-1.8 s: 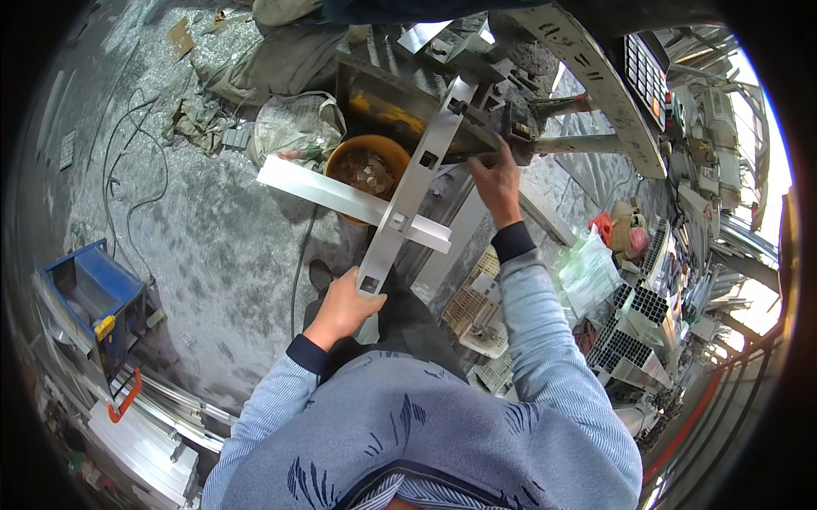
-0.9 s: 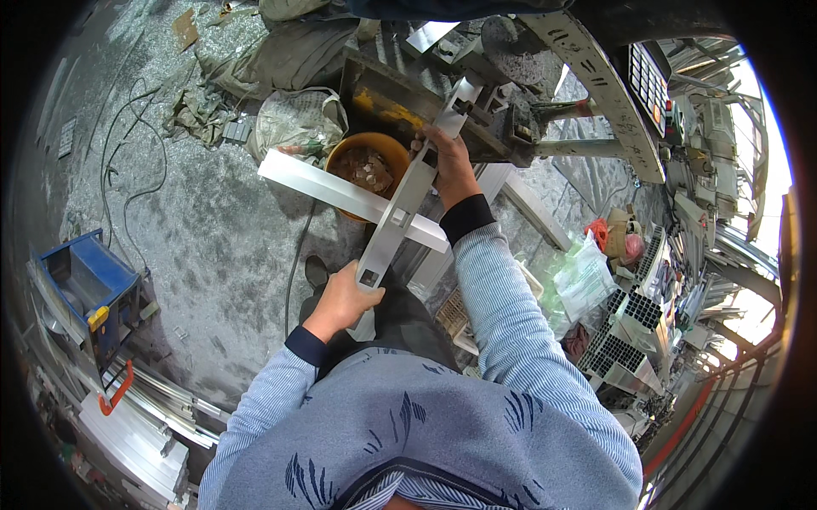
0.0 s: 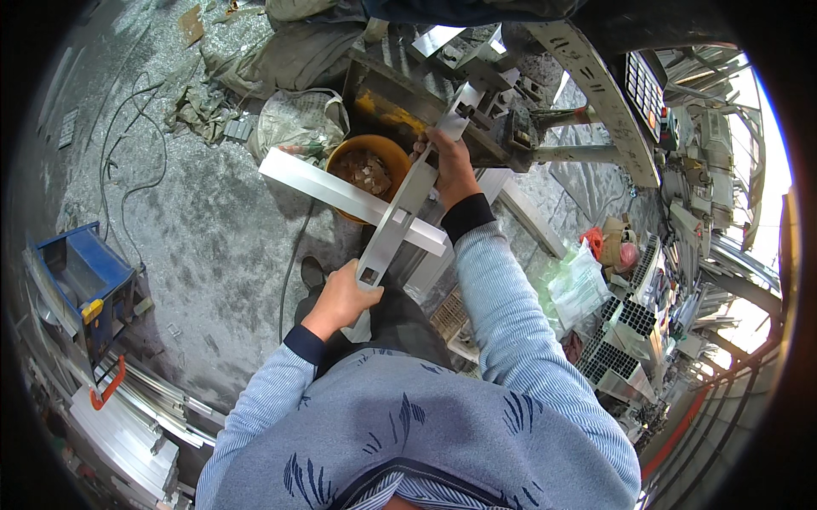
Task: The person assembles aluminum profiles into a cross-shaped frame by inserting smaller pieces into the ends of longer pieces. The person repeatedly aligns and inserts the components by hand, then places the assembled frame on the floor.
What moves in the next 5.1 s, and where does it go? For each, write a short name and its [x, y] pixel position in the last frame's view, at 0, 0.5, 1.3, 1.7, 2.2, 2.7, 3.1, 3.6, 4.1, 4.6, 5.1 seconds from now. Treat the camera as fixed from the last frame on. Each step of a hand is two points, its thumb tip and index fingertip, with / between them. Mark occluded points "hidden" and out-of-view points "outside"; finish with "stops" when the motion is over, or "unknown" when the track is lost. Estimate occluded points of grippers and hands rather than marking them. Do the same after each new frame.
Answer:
aluminum tube with square holes: [416, 184] [382, 230] [470, 331] [467, 329] [484, 316] [484, 317] [492, 311] stops
plain aluminum tube: [354, 200] [354, 200] [354, 200] [354, 200] [354, 200] [354, 200] [354, 200] [348, 210] [376, 210] [287, 227] [319, 230]
left hand: [379, 289]/[367, 275] [316, 359]/[309, 340] [373, 328]/[386, 304] [311, 314]/[313, 292] [286, 331]/[283, 320] [288, 336]/[284, 324] [289, 341]/[283, 327] [295, 342]/[286, 331] [302, 319]/[294, 311] [287, 226]/[293, 219] [271, 299]/[267, 280]
right hand: [429, 129]/[427, 136] [363, 223]/[365, 218] [428, 320]/[427, 312] [462, 320]/[454, 317] [478, 300]/[477, 300] [477, 303]/[479, 306] [471, 288]/[473, 287] [429, 245]/[427, 253] [468, 237]/[461, 241] [432, 274]/[432, 278] [354, 277]/[375, 237]

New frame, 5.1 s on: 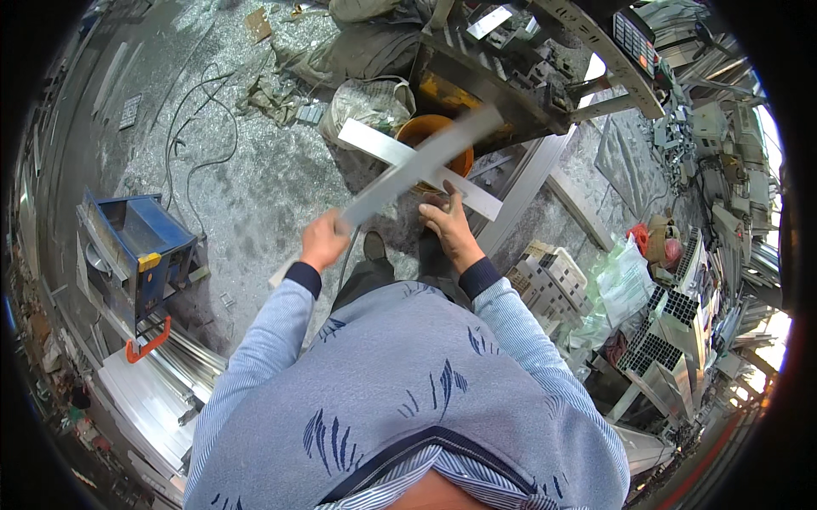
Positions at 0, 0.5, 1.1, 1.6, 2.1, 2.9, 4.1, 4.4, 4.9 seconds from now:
plain aluminum tube: [389, 186] [446, 171] [451, 158] [455, 158] [457, 154] [460, 149] [484, 104] [482, 99] [483, 93]
left hand: [344, 235]/[342, 219] [379, 269]/[373, 246] [394, 270]/[381, 258] [394, 282]/[378, 262] [389, 288]/[371, 265] [387, 294]/[370, 270] [479, 137]/[460, 123] [476, 139]/[455, 125] [472, 139]/[456, 115]
right hand: [425, 209]/[442, 185] [471, 133]/[474, 131] [484, 109]/[487, 100] [484, 106]/[483, 101] [488, 105]/[487, 100] [488, 109]/[490, 103] [599, 117]/[605, 109] [589, 120]/[590, 112] [574, 112]/[576, 107]

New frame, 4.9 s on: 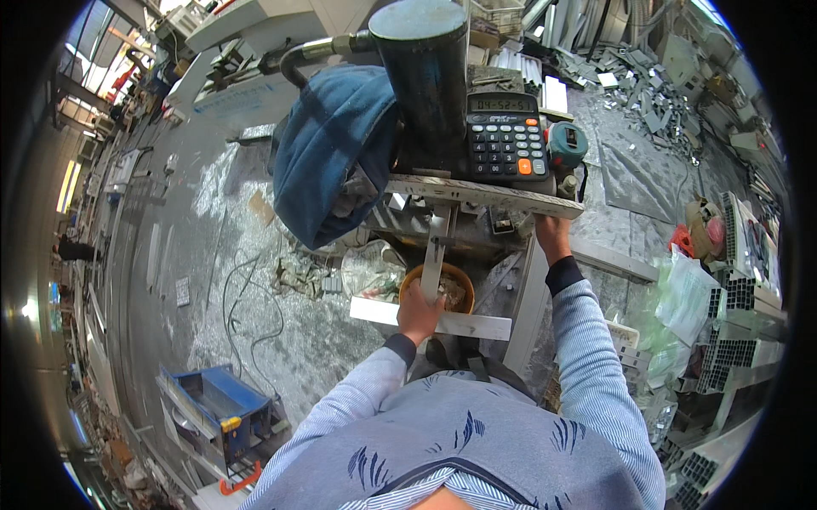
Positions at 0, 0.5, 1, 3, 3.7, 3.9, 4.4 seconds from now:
plain aluminum tube: [435, 249] [429, 283] stops
white squeeze bottle with blue nozzle: hidden hidden [494, 28] [625, 158] [445, 303] [426, 270] [400, 214]
left hand: [440, 298]/[420, 282] [427, 121]/[407, 84] [453, 50]/[433, 11] [575, 233]/[557, 134] [454, 353]/[439, 326] [397, 348]/[380, 329] [357, 429]/[353, 430]
right hand: [531, 211]/[531, 202] [525, 215]/[523, 203] [526, 117]/[524, 109] unknown

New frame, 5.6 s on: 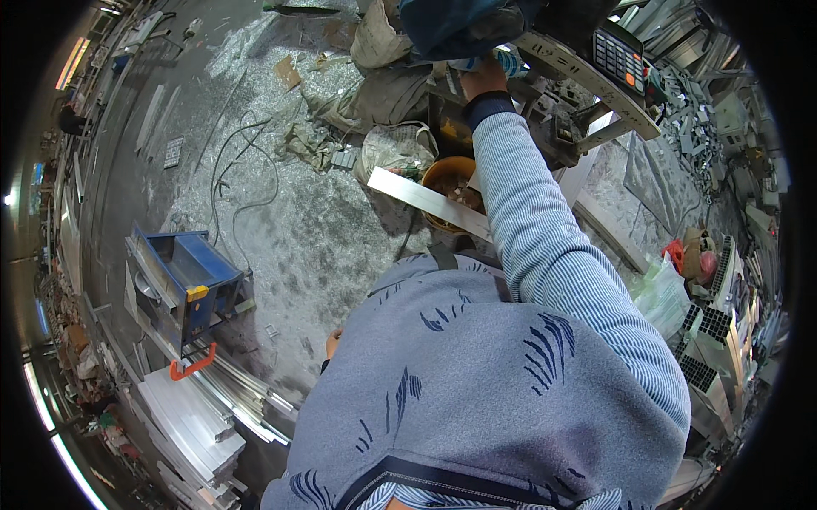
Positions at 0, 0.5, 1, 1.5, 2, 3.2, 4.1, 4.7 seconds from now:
white squeeze bottle with blue nozzle: [492, 61] [493, 61] [494, 61] [492, 63] [508, 105] [558, 119] [561, 103] [563, 99]
left hand: [346, 328]/[343, 329] [343, 324]/[342, 325] [343, 324]/[341, 325] [345, 322]/[342, 324] [349, 320]/[347, 322] [377, 315]/[373, 315] [369, 303]/[364, 305] [367, 301]/[360, 301]
right hand: [458, 64]/[480, 46] [457, 58]/[480, 38] [458, 57]/[482, 37] [460, 68]/[486, 44] [507, 90]/[504, 97] [551, 120]/[563, 120] [572, 114]/[574, 105] [573, 113]/[578, 95]

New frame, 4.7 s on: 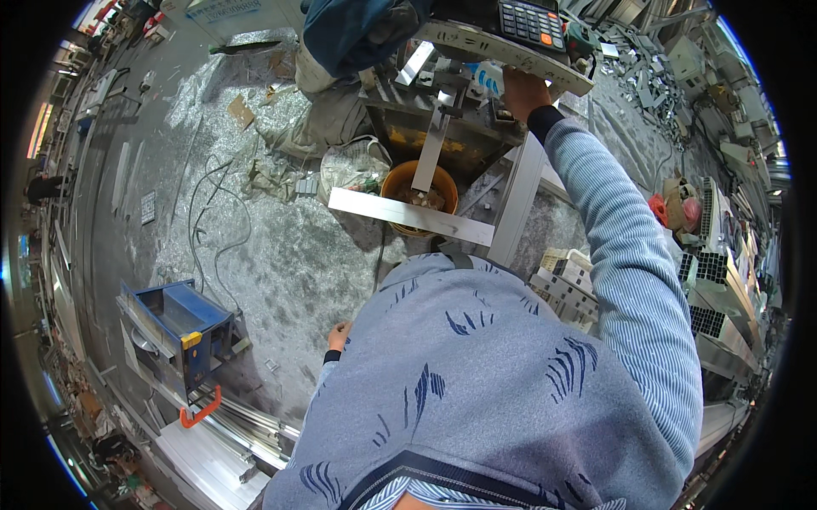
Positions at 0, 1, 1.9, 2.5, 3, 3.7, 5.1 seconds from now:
white squeeze bottle with blue nozzle: [495, 80] [475, 108] [439, 102] [427, 85] [433, 92] [464, 103] [492, 145]
left hand: [352, 319]/[346, 320] [357, 316]/[352, 317] [353, 323]/[349, 327] [352, 331]/[347, 334] [346, 336]/[343, 338] [347, 332]/[344, 332] [344, 319]/[339, 321]
right hand: [508, 92]/[510, 72] [463, 109]/[479, 103] [432, 93]/[435, 98] [421, 106]/[423, 74] [418, 105]/[431, 81] [453, 97]/[459, 99] [488, 153]/[488, 146]

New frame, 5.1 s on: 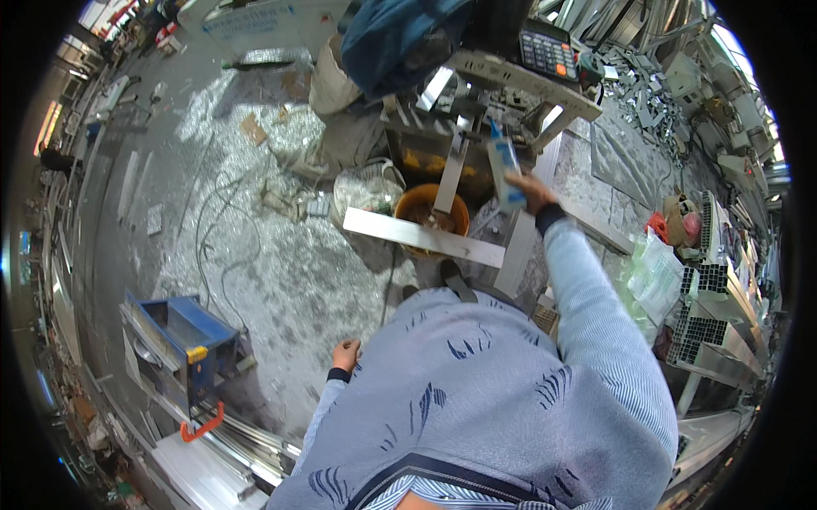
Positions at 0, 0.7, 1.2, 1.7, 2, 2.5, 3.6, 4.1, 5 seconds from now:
white squeeze bottle with blue nozzle: [506, 168] [603, 198] [544, 47] [434, 18] [423, 25] [420, 28] hidden hidden hidden
left hand: [357, 339]/[352, 340] outside outside outside outside outside [539, 2]/outside [447, 215]/[428, 210] [453, 216]/[439, 213]
right hand: [503, 176]/[502, 169] [590, 200]/[599, 191] [535, 54]/[542, 37] [432, 27]/[428, 9] [419, 33]/[417, 15] [426, 32]/[428, 16] [553, 364]/[555, 361] [540, 317]/[543, 315] [520, 168]/[526, 142]

